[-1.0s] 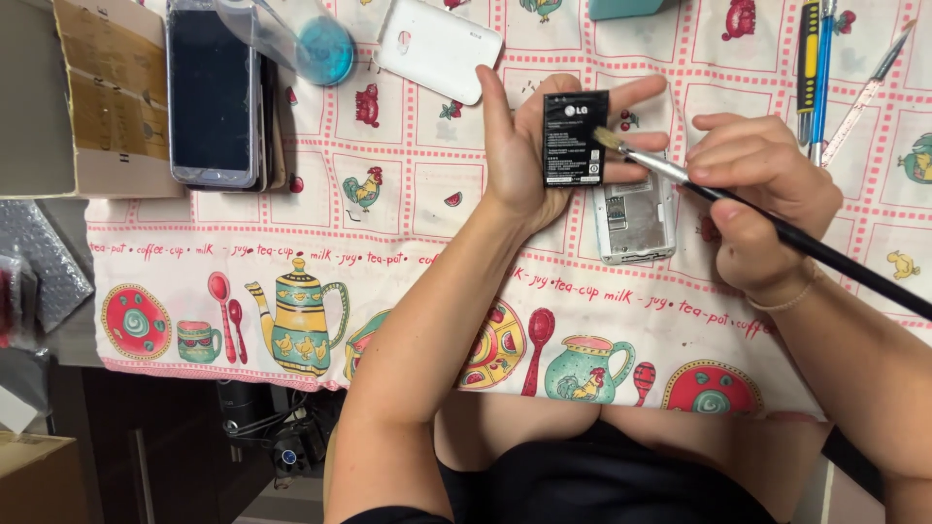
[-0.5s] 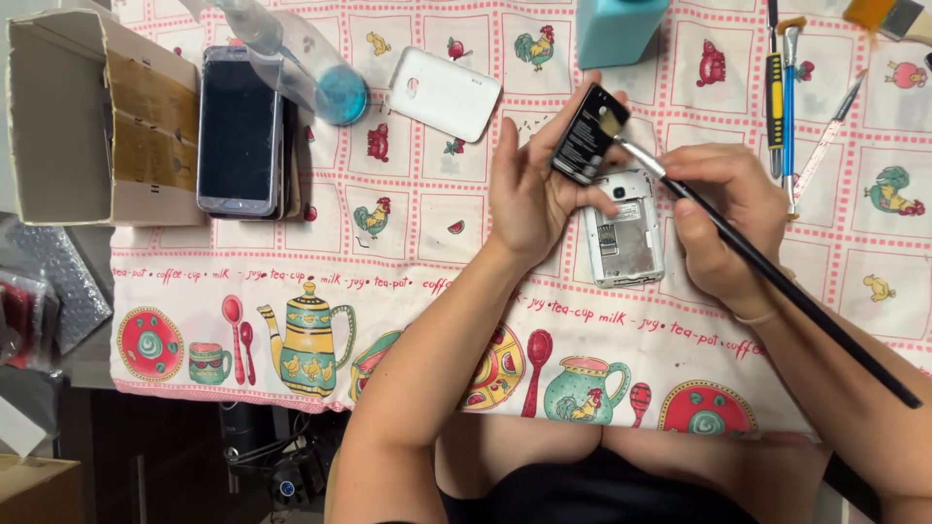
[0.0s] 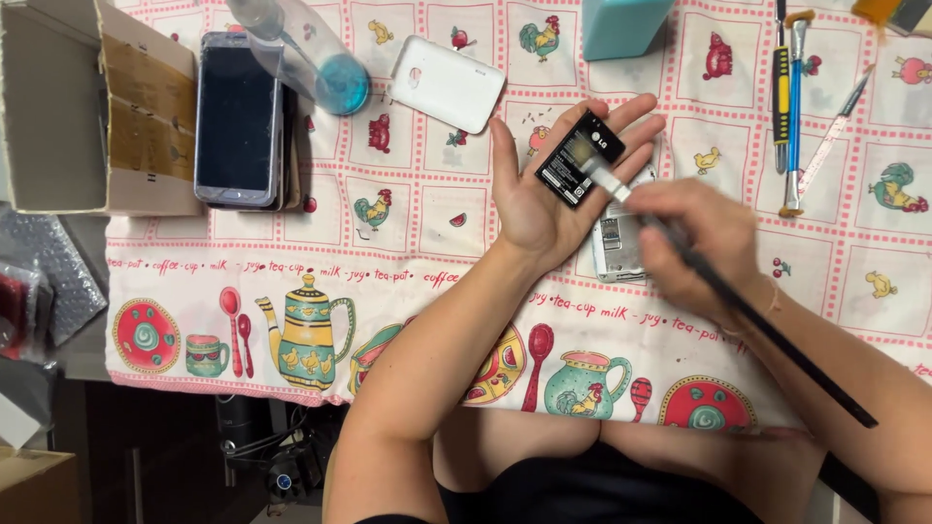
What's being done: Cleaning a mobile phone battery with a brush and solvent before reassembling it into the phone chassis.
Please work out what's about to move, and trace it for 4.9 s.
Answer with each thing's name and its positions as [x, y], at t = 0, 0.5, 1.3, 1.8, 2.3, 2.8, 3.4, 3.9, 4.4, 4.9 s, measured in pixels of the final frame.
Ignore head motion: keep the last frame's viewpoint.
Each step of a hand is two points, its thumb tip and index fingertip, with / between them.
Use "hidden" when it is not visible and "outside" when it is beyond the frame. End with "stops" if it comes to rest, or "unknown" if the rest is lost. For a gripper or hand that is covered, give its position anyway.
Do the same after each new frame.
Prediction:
black LG battery: [580, 157] [580, 169] [571, 162] [564, 153] [575, 170] [661, 184] [739, 129] [651, 173] [658, 177] [645, 159]
long black-handled brush: [721, 285] [712, 268] [724, 275] [853, 199] [808, 167] [872, 101] stops
white phone chassis: [620, 240] [620, 240] [620, 240] [620, 240] [620, 240] [620, 240] [636, 225] [614, 148] [638, 163] [632, 148]
left hand: [497, 117]/[602, 111] [490, 127]/[627, 113] [472, 134]/[599, 107] [468, 122]/[588, 101] [535, 126]/[605, 109] [632, 178]/[649, 133] [634, 207]/[607, 168] [587, 130]/[565, 99] [626, 158]/[623, 99] [601, 134]/[601, 77]
right hand: [648, 226]/[637, 204] [649, 221]/[637, 208] [654, 221]/[640, 208] [805, 147]/[813, 120] [855, 110]/[836, 61] [680, 194]/[657, 175] [734, 143]/[765, 134] [666, 184]/[679, 145] [660, 187]/[686, 127] [671, 174]/[661, 178]

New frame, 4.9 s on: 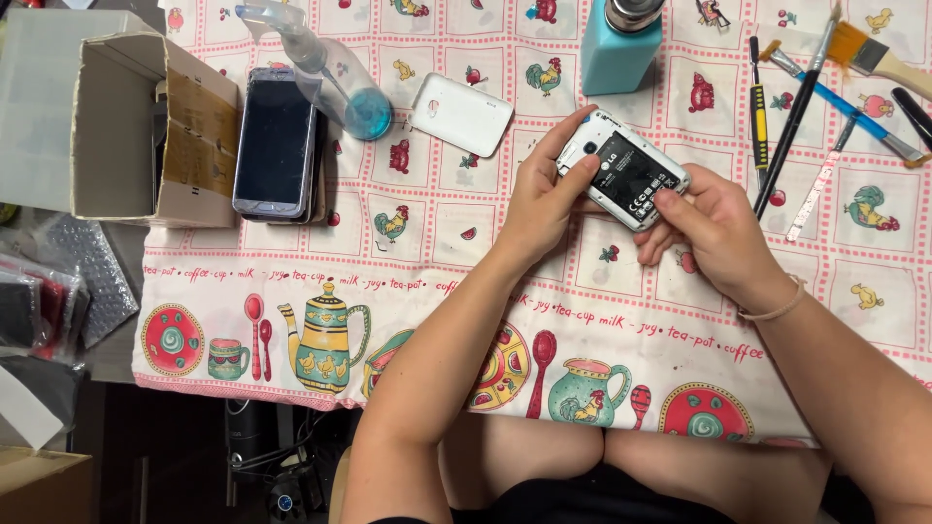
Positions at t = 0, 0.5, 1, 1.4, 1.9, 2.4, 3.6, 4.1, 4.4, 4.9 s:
black LG battery: [633, 178] [632, 192] [636, 170] [637, 176] [653, 170] [637, 194] stops
white phone chassis: [622, 169] [623, 183] [633, 156] [636, 165] [654, 158] [638, 184] stops
left hand: [595, 158]/[594, 110] [603, 166]/[589, 105] [642, 211]/[628, 180] [639, 212]/[632, 183] [594, 167]/[562, 112] [452, 117]/[395, 91] [558, 157]/[550, 95] outside outside outside
right hand: [658, 194]/[651, 198] [665, 192]/[659, 219] [660, 193]/[650, 205] [660, 195]/[654, 169] [669, 191]/[678, 159] [657, 206]/[682, 142] [873, 107]/[893, 91] outside outside [787, 129]/[835, 94]

